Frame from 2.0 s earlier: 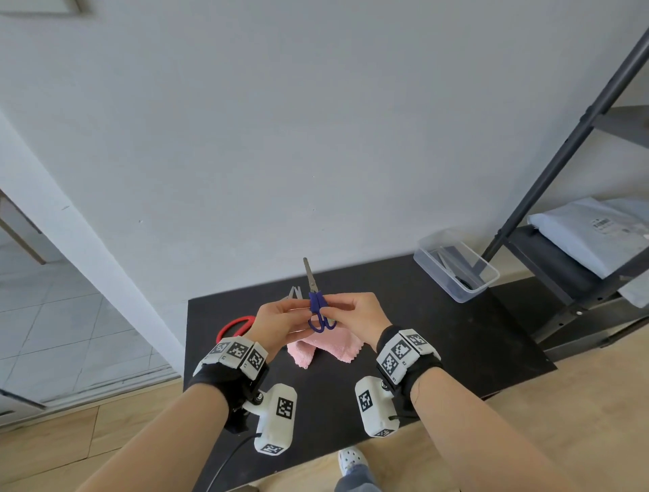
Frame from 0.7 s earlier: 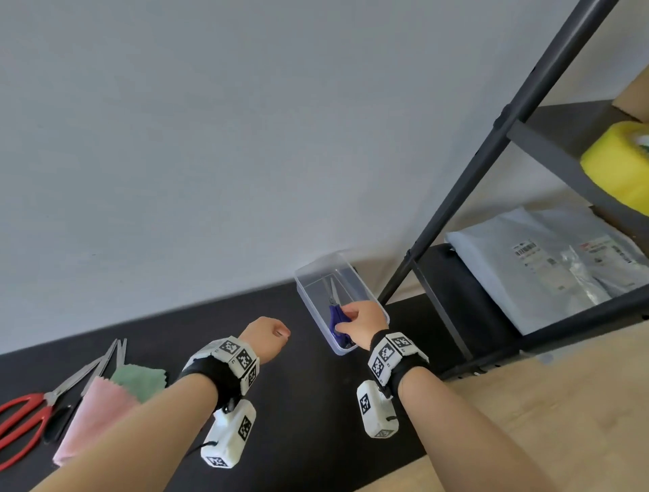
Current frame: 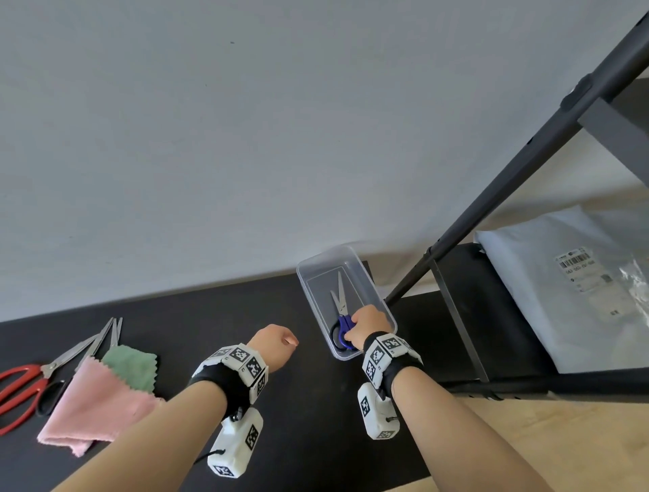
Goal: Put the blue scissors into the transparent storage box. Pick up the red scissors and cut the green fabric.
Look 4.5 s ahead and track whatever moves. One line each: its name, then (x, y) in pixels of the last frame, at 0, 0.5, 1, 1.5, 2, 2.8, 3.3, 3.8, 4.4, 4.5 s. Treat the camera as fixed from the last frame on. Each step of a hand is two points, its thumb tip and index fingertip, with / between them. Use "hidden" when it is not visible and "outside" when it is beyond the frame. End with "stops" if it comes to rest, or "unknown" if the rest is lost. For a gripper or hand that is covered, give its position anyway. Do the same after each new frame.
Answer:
blue-handled scissors: (345, 317) (339, 298) (340, 321) stops
large red-handled scissors: (37, 374) (37, 374) (37, 374) (37, 374) (37, 374) (25, 382) outside outside outside outside
left hand: (288, 340)/(296, 341) (237, 350)/(250, 350) (72, 405)/(98, 399) outside outside outside outside outside outside outside
right hand: (346, 333)/(355, 322) (326, 329)/(331, 321) (156, 384)/(171, 369) (7, 433)/(2, 433) outside/(13, 415) (17, 409)/(34, 399) outside/(7, 386) outside outside outside

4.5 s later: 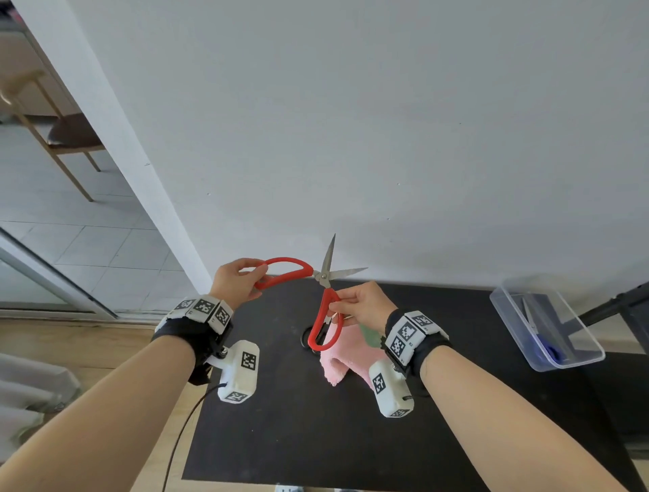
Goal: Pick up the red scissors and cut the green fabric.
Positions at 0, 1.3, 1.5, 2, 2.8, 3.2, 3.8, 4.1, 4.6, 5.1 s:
large red-handled scissors: (320, 280) (317, 300) (327, 316) (330, 326) (344, 302) (341, 295) (341, 291) (339, 290) (329, 285) (337, 288)
pink and green fabric: (353, 353) (353, 353) (353, 353) (362, 355) (357, 342) (354, 345) (353, 351) (356, 351) (369, 336) (348, 336)
left hand: (264, 266)/(264, 264) (320, 296)/(320, 298) (329, 312)/(330, 315) (333, 325)/(334, 328) (351, 301)/(347, 302) (350, 299)/(344, 296) (344, 295)/(341, 293) (342, 294)/(338, 292) (333, 289)/(332, 286) (340, 293)/(339, 291)
right hand: (331, 308)/(325, 303) (374, 331)/(371, 328) (389, 347)/(386, 340) (393, 374)/(393, 375) (360, 304)/(365, 306) (351, 301)/(352, 297) (352, 298)/(350, 299) (364, 304)/(361, 308) (374, 290)/(372, 284) (355, 292)/(347, 295)

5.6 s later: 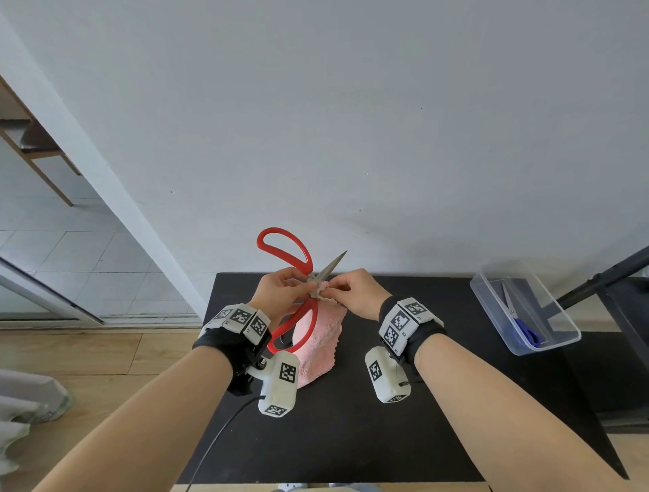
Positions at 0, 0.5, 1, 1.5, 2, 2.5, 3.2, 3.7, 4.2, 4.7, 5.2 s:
large red-handled scissors: (311, 283) (262, 255) (300, 269) (312, 272) (318, 275) (319, 274) (319, 268) (322, 272) (317, 276) (309, 281) (318, 294)
pink and green fabric: (318, 339) (336, 348) (328, 301) (328, 305) (336, 305) (347, 302) (336, 314) (339, 312) (341, 310) (360, 297) (329, 330)
left hand: (316, 285)/(311, 285) (266, 254)/(262, 255) (300, 266)/(301, 267) (314, 271)/(316, 274) (319, 271)/(318, 272) (320, 272)/(318, 271) (319, 267)/(324, 269) (322, 274)/(320, 272) (316, 277)/(315, 275) (310, 283)/(307, 281) (319, 297)/(315, 296)
right hand: (318, 288)/(318, 289) (355, 305)/(353, 304) (331, 270)/(326, 270) (318, 270)/(316, 269) (335, 271)/(331, 275) (360, 276)/(355, 280) (333, 270)/(329, 267) (339, 276)/(333, 278) (348, 279)/(343, 279) (373, 265)/(369, 264) (328, 296)/(326, 291)

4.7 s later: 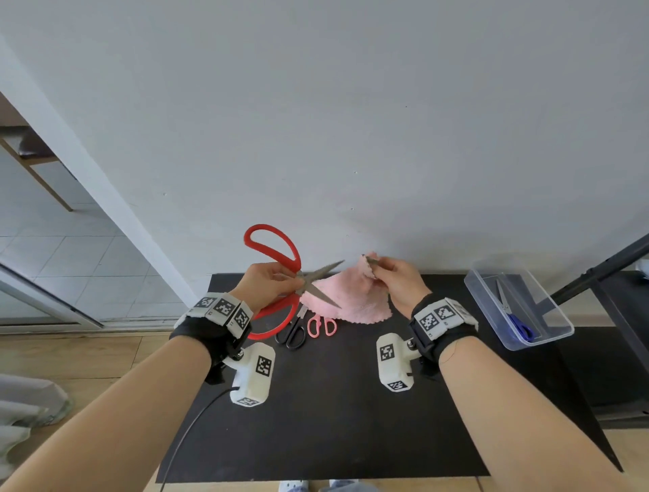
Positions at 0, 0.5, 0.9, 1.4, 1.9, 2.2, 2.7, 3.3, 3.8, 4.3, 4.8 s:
large red-handled scissors: (301, 280) (310, 292) (308, 293) (310, 292) (310, 289) (308, 284) (313, 290) (311, 294) (308, 294) (291, 297) (287, 283)
pink and green fabric: (352, 295) (321, 328) (328, 332) (324, 331) (338, 326) (348, 320) (336, 316) (335, 328) (339, 330) (349, 330) (344, 314)
left hand: (302, 281)/(299, 279) (311, 295)/(307, 294) (309, 296)/(304, 299) (310, 295)/(307, 293) (307, 291)/(306, 288) (307, 285)/(305, 284) (313, 293)/(310, 292) (313, 294)/(309, 292) (307, 294)/(304, 294) (288, 298)/(286, 297) (289, 280)/(288, 281)
right hand: (364, 263)/(360, 262) (319, 294)/(318, 290) (303, 294)/(316, 301) (314, 298)/(316, 297) (333, 292)/(335, 292) (345, 284)/(349, 284) (318, 276)/(320, 280) (314, 296)/(317, 294) (330, 297)/(330, 293) (358, 298)/(360, 301) (363, 272)/(360, 280)

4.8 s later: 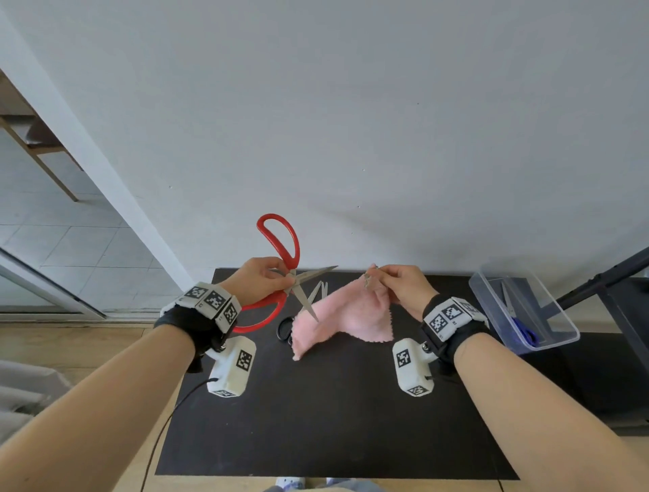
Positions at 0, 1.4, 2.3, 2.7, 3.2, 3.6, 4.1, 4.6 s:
large red-handled scissors: (292, 280) (316, 270) (314, 280) (305, 274) (320, 279) (316, 283) (295, 277) (298, 283)
pink and green fabric: (348, 312) (332, 299) (350, 297) (362, 288) (338, 308) (350, 303) (374, 289) (360, 303)
left hand: (294, 277)/(292, 278) (320, 273)/(314, 272) (315, 283)/(311, 283) (309, 275)/(304, 274) (322, 281)/(317, 279) (318, 287)/(313, 286) (288, 279)/(300, 285) (280, 292)/(299, 283)
right hand: (368, 270)/(365, 279) (329, 271)/(323, 267) (350, 269)/(345, 270) (359, 271)/(348, 266) (337, 280)/(328, 275) (353, 281)/(344, 276) (380, 272)/(370, 263) (374, 274)/(366, 267)

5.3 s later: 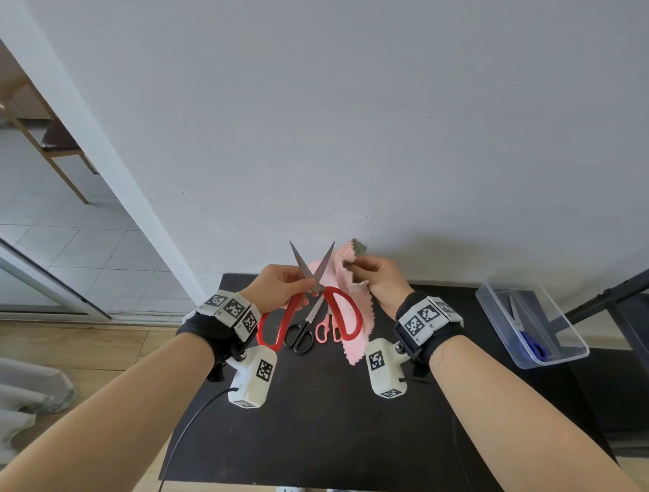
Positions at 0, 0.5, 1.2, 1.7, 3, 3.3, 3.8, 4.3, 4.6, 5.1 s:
large red-handled scissors: (314, 286) (318, 286) (320, 292) (312, 290) (323, 289) (304, 291) (320, 293) (327, 277) (322, 280) (310, 277)
pink and green fabric: (350, 299) (330, 306) (339, 288) (348, 287) (346, 291) (365, 284) (321, 317) (340, 311) (335, 312) (334, 307)
left hand: (318, 282)/(318, 288) (321, 280)/(324, 288) (329, 289)/(321, 304) (313, 286)/(312, 297) (330, 289)/(319, 301) (312, 291)/(303, 303) (324, 294)/(318, 299) (315, 285)/(318, 295) (323, 274)/(322, 278) (311, 276)/(308, 277)
right hand: (344, 267)/(338, 262) (325, 275)/(322, 273) (341, 263)/(337, 267) (351, 264)/(345, 261) (354, 260)/(348, 258) (371, 258)/(365, 254) (332, 282)/(326, 282) (347, 273)/(339, 273) (341, 274)/(332, 273) (348, 273)/(340, 269)

